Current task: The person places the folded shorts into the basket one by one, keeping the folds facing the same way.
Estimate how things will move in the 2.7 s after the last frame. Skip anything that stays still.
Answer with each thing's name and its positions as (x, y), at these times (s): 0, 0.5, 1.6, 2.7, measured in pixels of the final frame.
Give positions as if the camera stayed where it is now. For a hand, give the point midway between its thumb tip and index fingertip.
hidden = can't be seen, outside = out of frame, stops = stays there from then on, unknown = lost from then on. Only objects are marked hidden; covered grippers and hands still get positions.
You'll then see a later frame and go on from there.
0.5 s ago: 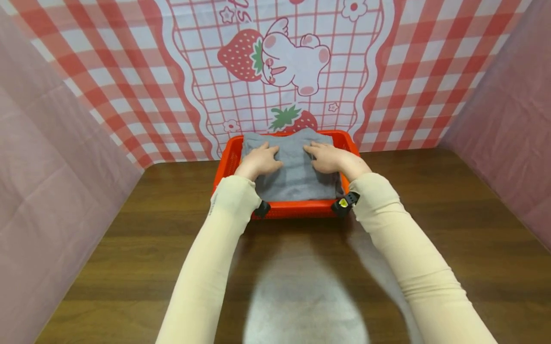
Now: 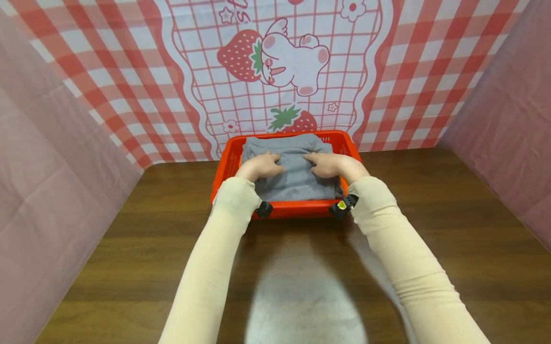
left hand: (288, 162) (279, 168) (264, 178) (262, 196)
right hand: (312, 162) (310, 168) (321, 169) (331, 182)

